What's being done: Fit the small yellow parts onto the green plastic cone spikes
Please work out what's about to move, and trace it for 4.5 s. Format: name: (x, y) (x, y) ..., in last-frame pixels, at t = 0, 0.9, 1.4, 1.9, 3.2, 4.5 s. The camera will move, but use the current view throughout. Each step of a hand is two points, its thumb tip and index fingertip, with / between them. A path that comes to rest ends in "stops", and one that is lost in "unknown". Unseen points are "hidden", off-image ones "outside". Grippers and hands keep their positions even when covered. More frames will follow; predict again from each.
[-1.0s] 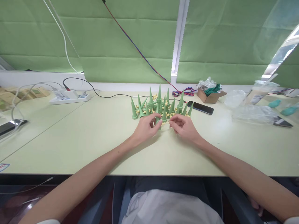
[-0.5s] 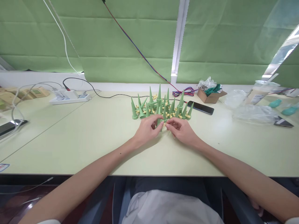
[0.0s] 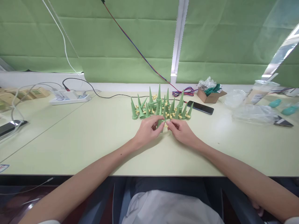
left hand: (164, 123)/(165, 122) (163, 123)/(165, 122) (162, 122)/(164, 121) (162, 122)/(165, 122) (163, 124)/(166, 122) (164, 122)/(162, 111)
right hand: (167, 122)/(171, 131) (167, 122)/(171, 132) (166, 125)/(167, 127) (166, 125)/(167, 126) (167, 123)/(172, 133) (169, 121)/(172, 131)

